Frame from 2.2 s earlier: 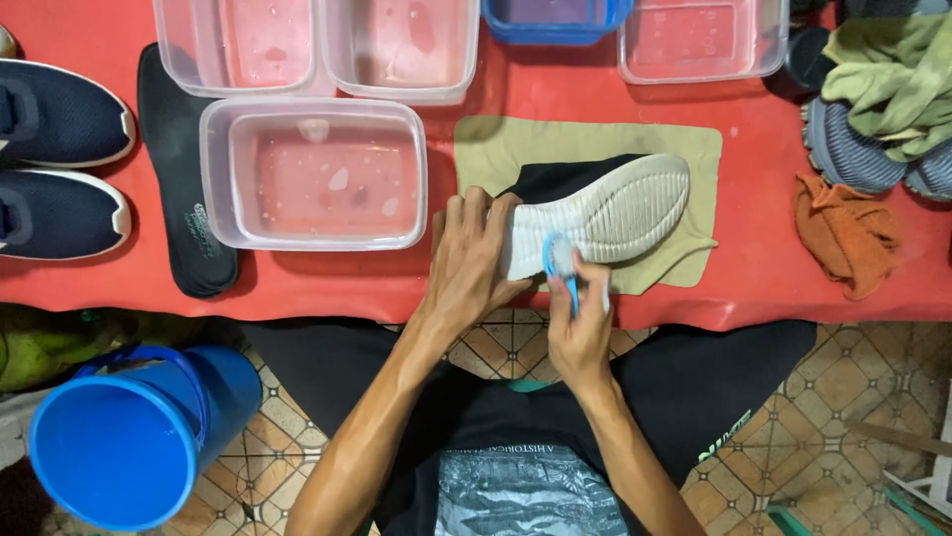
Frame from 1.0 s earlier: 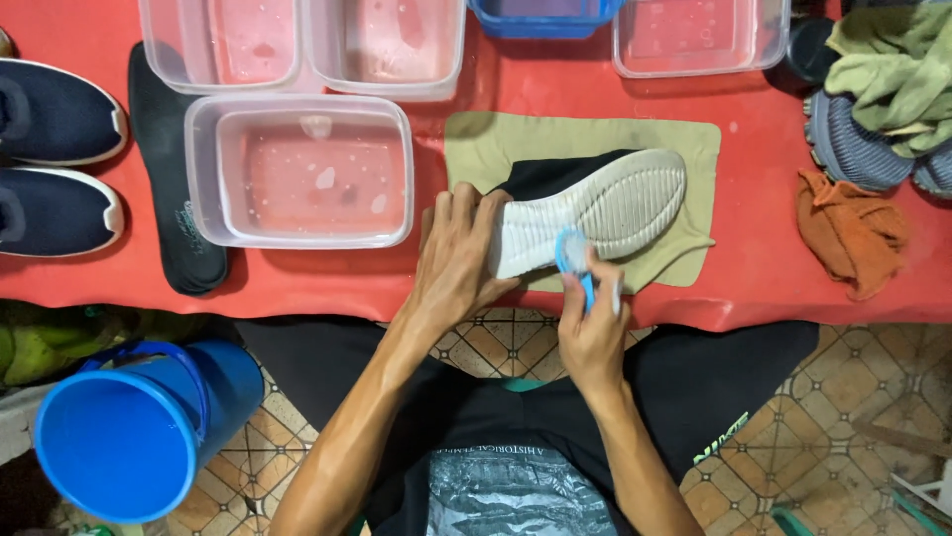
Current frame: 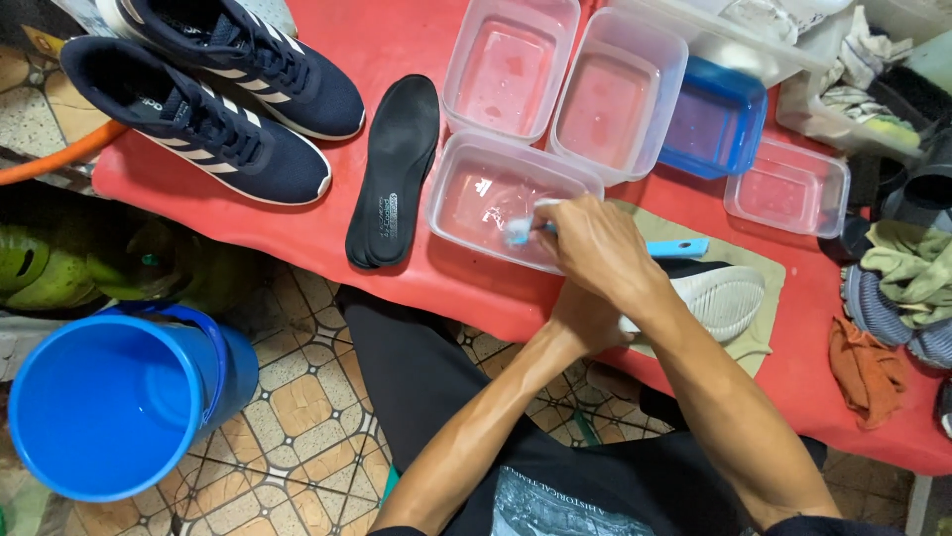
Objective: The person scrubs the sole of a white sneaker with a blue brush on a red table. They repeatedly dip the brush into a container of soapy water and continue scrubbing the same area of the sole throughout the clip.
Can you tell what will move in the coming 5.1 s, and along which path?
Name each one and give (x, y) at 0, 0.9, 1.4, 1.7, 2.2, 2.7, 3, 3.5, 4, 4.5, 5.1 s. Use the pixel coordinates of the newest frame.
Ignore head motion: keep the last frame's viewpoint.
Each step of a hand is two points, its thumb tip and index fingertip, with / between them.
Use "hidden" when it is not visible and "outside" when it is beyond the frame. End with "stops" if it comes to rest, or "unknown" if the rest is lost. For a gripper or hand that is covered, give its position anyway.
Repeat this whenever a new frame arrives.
blue scrub brush: (595, 240) (643, 243) (646, 244) (656, 247) (669, 246) (674, 242) (731, 221) (841, 169) (814, 181) (733, 292) (686, 303)
black sneaker with white sole: (692, 298) (689, 269) (679, 266) (686, 265) (690, 264) (696, 264) (686, 272) (693, 267) stops
left hand: (631, 322)/(629, 260) (638, 306)/(638, 255) (624, 315)/(627, 265) (616, 311)/(616, 261) (612, 312)/(611, 253) (623, 311)/(621, 246) (624, 317)/(636, 243) stops
right hand: (542, 236)/(537, 232) (589, 235)/(590, 225) (594, 231)/(597, 229) (603, 239)/(606, 228) (619, 227)/(623, 230) (629, 224)/(629, 224) (707, 210)/(711, 199) (833, 152)/(836, 162) (810, 146)/(815, 157) (723, 292)/(732, 273) (681, 294)/(675, 285)

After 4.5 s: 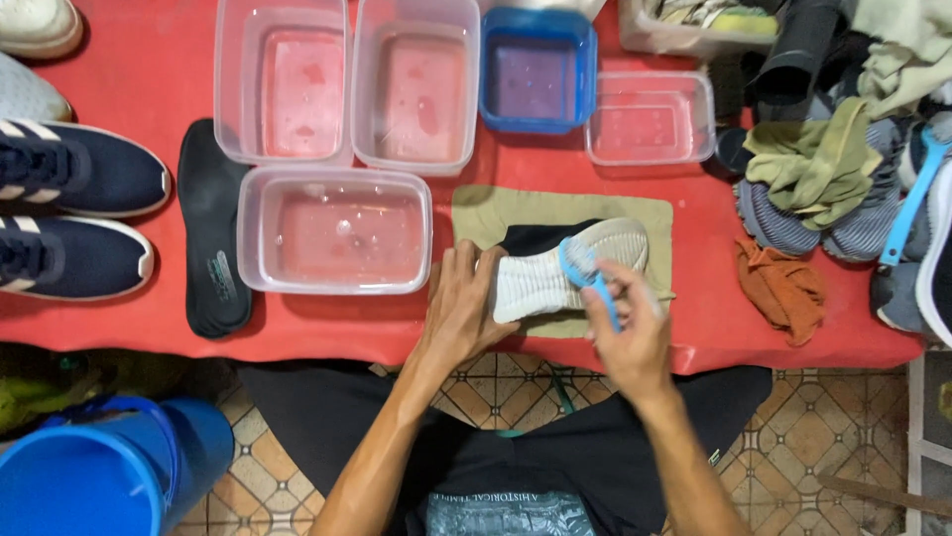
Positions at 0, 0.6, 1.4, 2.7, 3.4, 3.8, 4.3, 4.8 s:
blue scrub brush: (601, 290) (557, 310) (554, 313) (547, 349) (549, 345) (557, 333) (566, 336) (575, 332)
right hand: (589, 294)/(599, 269) (549, 302)/(545, 292) (543, 307)/(543, 298) (533, 343)/(541, 332) (539, 339)/(543, 329) (546, 326)/(551, 314) (556, 328)/(563, 316) (565, 328)/(572, 316)

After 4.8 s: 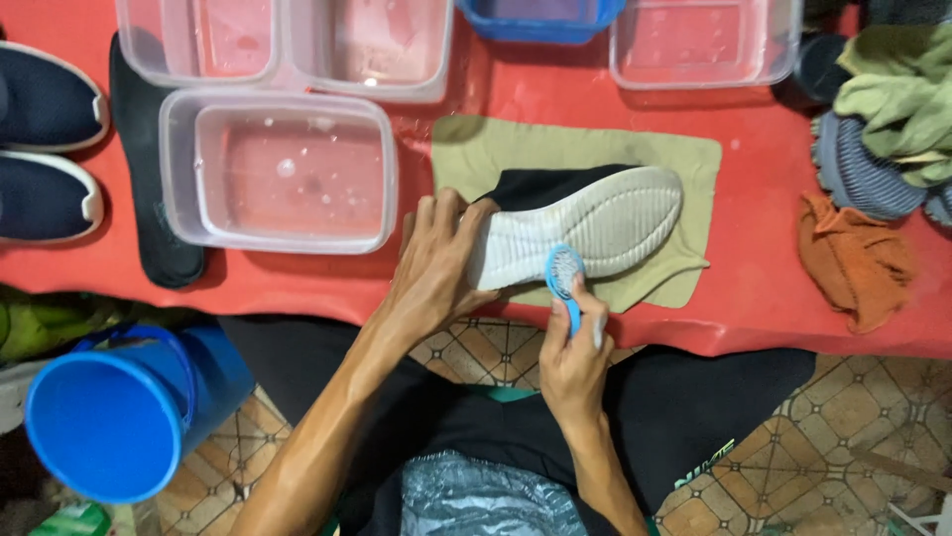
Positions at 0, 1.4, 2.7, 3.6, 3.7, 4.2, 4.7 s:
blue scrub brush: (573, 305) (573, 286) (539, 271) (512, 282) (510, 267) (516, 275) (515, 286)
left hand: (488, 301)/(495, 209) (491, 296)/(493, 207) (494, 292)/(492, 203) (503, 286)/(483, 199) stops
right hand: (561, 300)/(572, 285) (559, 285)/(569, 274) (528, 256)/(542, 226) (498, 279)/(513, 240) (493, 266)/(510, 224) (503, 278)/(518, 239) (500, 288)/(516, 249)

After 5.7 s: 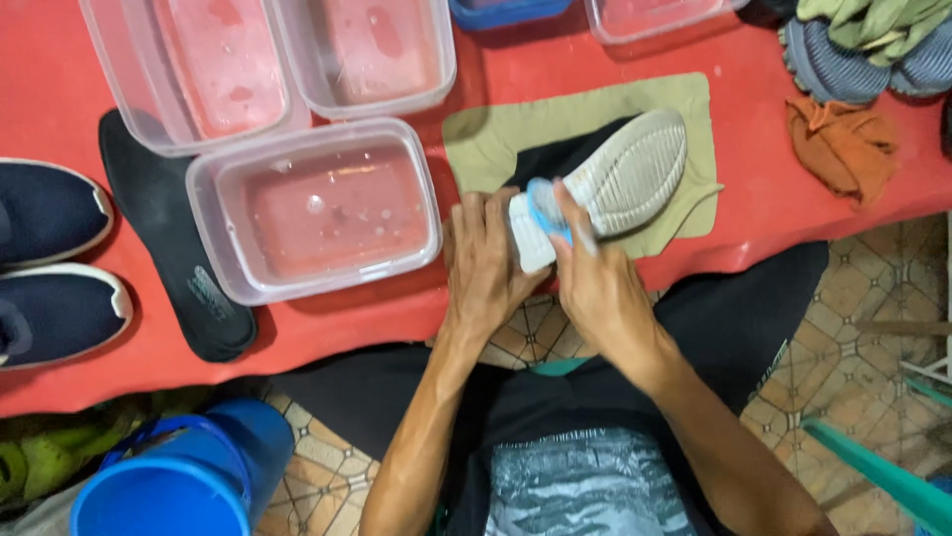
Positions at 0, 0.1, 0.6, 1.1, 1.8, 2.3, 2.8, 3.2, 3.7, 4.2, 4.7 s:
blue scrub brush: (562, 234) (566, 242) (577, 256) (579, 279) (570, 272) (578, 280) (586, 283) (586, 278) (588, 274) (592, 264) (603, 270)
right hand: (550, 238)/(547, 179) (561, 252)/(557, 198) (571, 264)/(571, 214) (568, 279)/(572, 226) (553, 273)/(559, 221) (567, 282)/(569, 230) (577, 278)/(575, 232) (577, 279)/(576, 240) (579, 271)/(579, 228) (581, 265)/(584, 231) (589, 269)/(596, 229)

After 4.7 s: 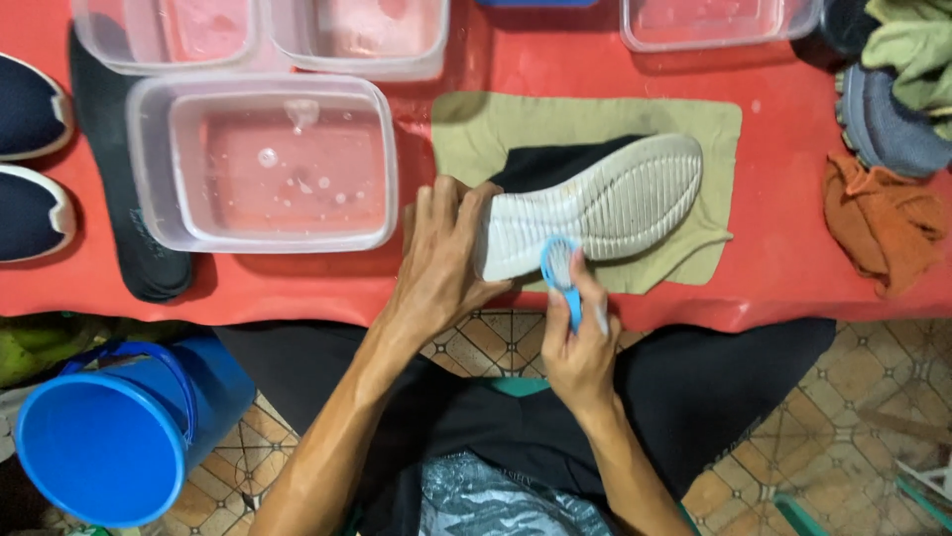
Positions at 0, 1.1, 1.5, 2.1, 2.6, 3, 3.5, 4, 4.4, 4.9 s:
blue scrub brush: (571, 296) (591, 264) (594, 292) (589, 264) (578, 272) (570, 269) (552, 262) (528, 277) (522, 280) (517, 259)
right hand: (556, 291)/(573, 250) (576, 253)/(590, 204) (575, 284)/(589, 240) (575, 253)/(584, 207) (563, 262)/(571, 222) (550, 260)/(564, 210) (531, 259)/(545, 207) (513, 270)/(518, 220) (504, 271)/(513, 219) (500, 254)/(503, 196)

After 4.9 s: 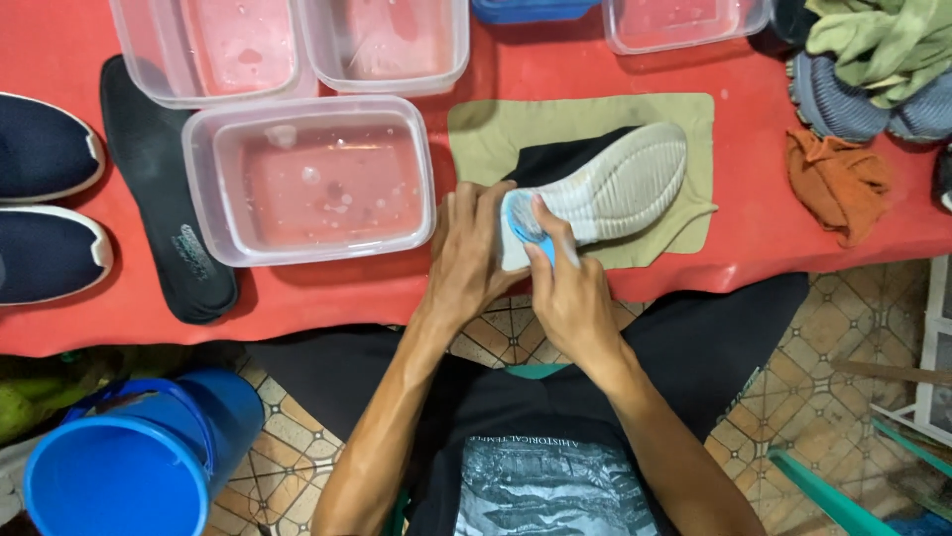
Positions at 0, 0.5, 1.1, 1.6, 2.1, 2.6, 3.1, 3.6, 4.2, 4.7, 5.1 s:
blue scrub brush: (544, 246) (548, 262) (547, 248) (549, 261) (550, 238) (557, 248) (567, 268) (571, 265) (574, 268) (571, 253) (576, 268)
right hand: (529, 242)/(525, 192) (538, 266)/(535, 220) (541, 254)/(543, 209) (537, 268)/(539, 218) (534, 242)/(535, 191) (548, 250)/(549, 206) (556, 272)/(560, 228) (567, 271)/(569, 226) (569, 274)/(569, 232) (564, 257)/(562, 212) (569, 275)/(567, 225)

